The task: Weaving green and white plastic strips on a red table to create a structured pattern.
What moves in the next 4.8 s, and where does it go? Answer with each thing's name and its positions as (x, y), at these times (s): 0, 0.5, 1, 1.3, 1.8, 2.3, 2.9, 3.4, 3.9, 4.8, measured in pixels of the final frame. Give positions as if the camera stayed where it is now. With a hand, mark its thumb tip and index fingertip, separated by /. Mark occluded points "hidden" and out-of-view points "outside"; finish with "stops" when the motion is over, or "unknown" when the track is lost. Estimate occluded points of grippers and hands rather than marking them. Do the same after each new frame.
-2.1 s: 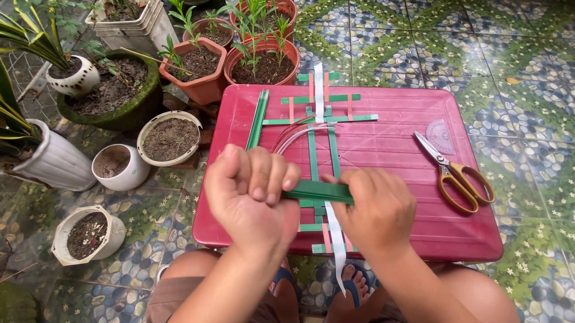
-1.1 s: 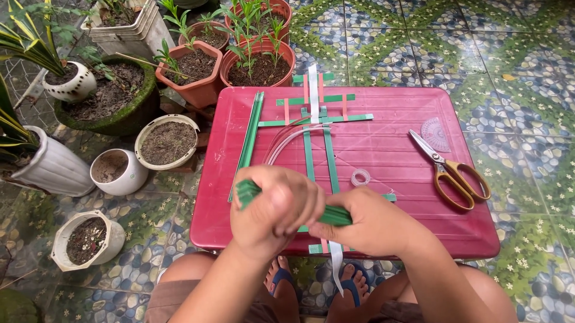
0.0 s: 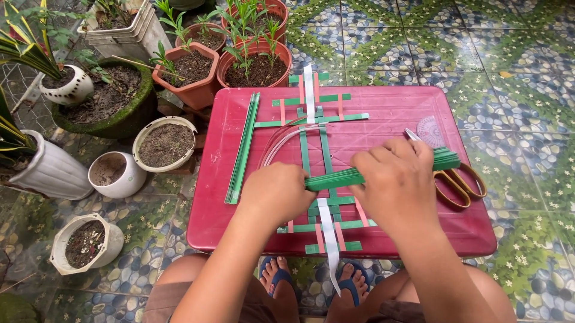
bundle of green plastic strips: (359, 175) (378, 185) (376, 189) (384, 184) (376, 186) (372, 183) (374, 186) (351, 172) (351, 164) (351, 166)
left hand: (307, 199)/(303, 195) (351, 215)/(345, 213) (353, 223)/(351, 222) (348, 222)/(345, 222) (345, 224)/(341, 226) (338, 219)/(333, 220) (334, 218)/(311, 227) (301, 188)/(290, 185) (293, 176)/(286, 173) (291, 179)/(279, 182)
right hand: (353, 180)/(359, 173) (355, 174)/(363, 191) (366, 163)/(382, 187) (370, 159)/(383, 184) (375, 153)/(391, 179) (376, 151)/(390, 175) (404, 143)/(409, 173) (415, 138)/(413, 127) (421, 129)/(401, 147) (450, 135)/(429, 154)

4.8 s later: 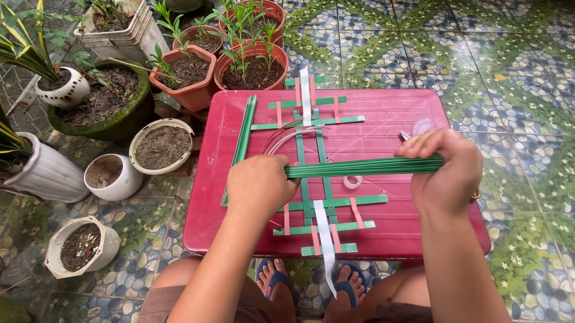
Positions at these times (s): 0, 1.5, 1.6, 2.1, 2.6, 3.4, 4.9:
bundle of green plastic strips: (349, 168) (372, 179) (375, 179) (379, 178) (357, 152) (377, 180) (391, 185)
left hand: (289, 181)/(277, 183) (318, 194)/(317, 181) (319, 193)/(313, 189) (322, 196)/(314, 201) (348, 213)/(330, 218) (355, 219)/(345, 231) (359, 226)/(339, 230)
right hand: (446, 137)/(424, 156) (493, 149)/(462, 169) (494, 149)/(467, 167) (493, 142)/(471, 162) (371, 167)/(353, 144) (361, 158)/(371, 180) (412, 134)/(420, 165)

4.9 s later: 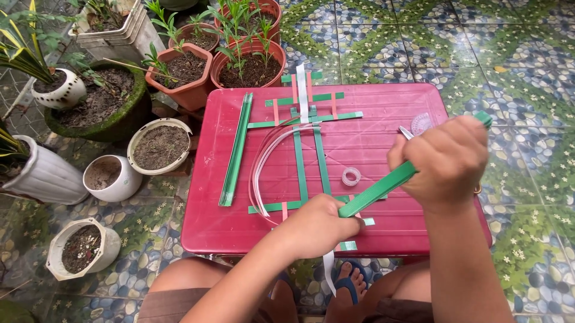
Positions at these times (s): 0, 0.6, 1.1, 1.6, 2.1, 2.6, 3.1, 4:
bundle of green plastic strips: (388, 184) (391, 185) (337, 174) (336, 167) (324, 170) (302, 178) (303, 210) (296, 213)
left hand: (356, 226)/(336, 230) (356, 226)/(334, 232) (307, 190)/(298, 180) (308, 182)/(295, 178) (293, 189)/(287, 168) (273, 148)/(265, 143) (296, 218)/(279, 246) (259, 219)/(256, 251)
right hand: (409, 131)/(417, 163) (426, 137)/(431, 163) (382, 169)/(383, 169) (382, 165)/(385, 164) (369, 163)/(377, 168) (327, 200)/(341, 211) (325, 211)/(337, 219) (324, 213)/(331, 219)

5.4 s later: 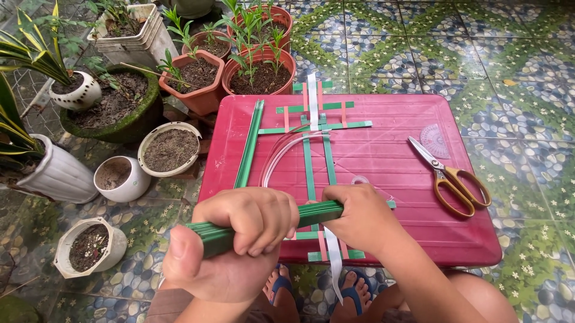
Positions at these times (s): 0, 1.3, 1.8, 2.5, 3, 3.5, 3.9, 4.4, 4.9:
bundle of green plastic strips: (292, 218) (293, 215) (297, 221) (301, 231) (302, 234) (305, 222) (312, 218) (304, 214) (314, 216)
left hand: (186, 233)/(240, 253) (166, 221)/(239, 242) (211, 234)/(237, 262) (264, 274)/(266, 282) (261, 292)/(299, 305) (303, 232)/(280, 250) (325, 226)/(279, 252) (304, 205)/(273, 242) (313, 231)/(270, 259)
right hand: (320, 211)/(328, 218) (311, 197)/(330, 214) (310, 203)/(334, 228) (318, 221)/(331, 234) (313, 219)/(322, 220) (332, 210)/(339, 218) (331, 213)/(339, 219) (333, 213)/(331, 210) (344, 211)/(341, 207)

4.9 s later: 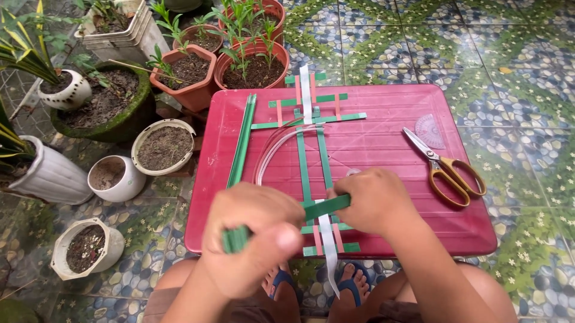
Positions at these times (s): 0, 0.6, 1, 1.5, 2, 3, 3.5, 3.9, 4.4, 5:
bundle of green plastic strips: (307, 212) (310, 211) (309, 210) (294, 208) (284, 205) (308, 207) (305, 206) (298, 209) (295, 188) (300, 156)
left hand: (302, 229)/(260, 259) (312, 246)/(268, 268) (300, 243)/(263, 266) (259, 228)/(245, 256) (235, 214)/(227, 245) (307, 208)/(267, 244) (305, 211)/(265, 247) (282, 189)/(259, 228) (221, 137)/(226, 170) (310, 148)/(324, 143)
right hand: (340, 206)/(337, 201) (320, 194)/(337, 203) (313, 194)/(342, 205) (317, 201)/(333, 203) (319, 200)/(317, 200) (330, 198)/(337, 200) (338, 197)/(340, 197) (330, 202)/(341, 203) (325, 207)/(334, 208) (307, 206)/(320, 219)

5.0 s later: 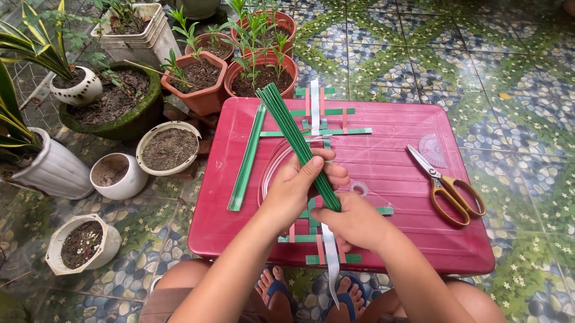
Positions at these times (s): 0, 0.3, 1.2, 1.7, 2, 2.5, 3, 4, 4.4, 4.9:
bundle of green plastic strips: (309, 163) (308, 162) (299, 173) (300, 168) (310, 166) (317, 174) (312, 176) (303, 180) (303, 178) (298, 178)
left hand: (320, 156)/(332, 152) (316, 157)/(333, 151) (283, 138)/(252, 102) (288, 141)/(275, 118) (310, 153)/(310, 145) (311, 156)/(316, 145) (307, 155)/(315, 142) (304, 155)/(304, 146) (304, 152)/(302, 146) (298, 149)/(294, 144)
right hand: (312, 212)/(324, 226) (310, 216)/(323, 232) (312, 215)/(328, 225) (322, 210)/(329, 222) (324, 211)/(328, 221) (335, 184)/(322, 197) (319, 189)/(312, 211) (307, 194)/(297, 211) (307, 195)/(300, 212) (305, 203)/(296, 219)

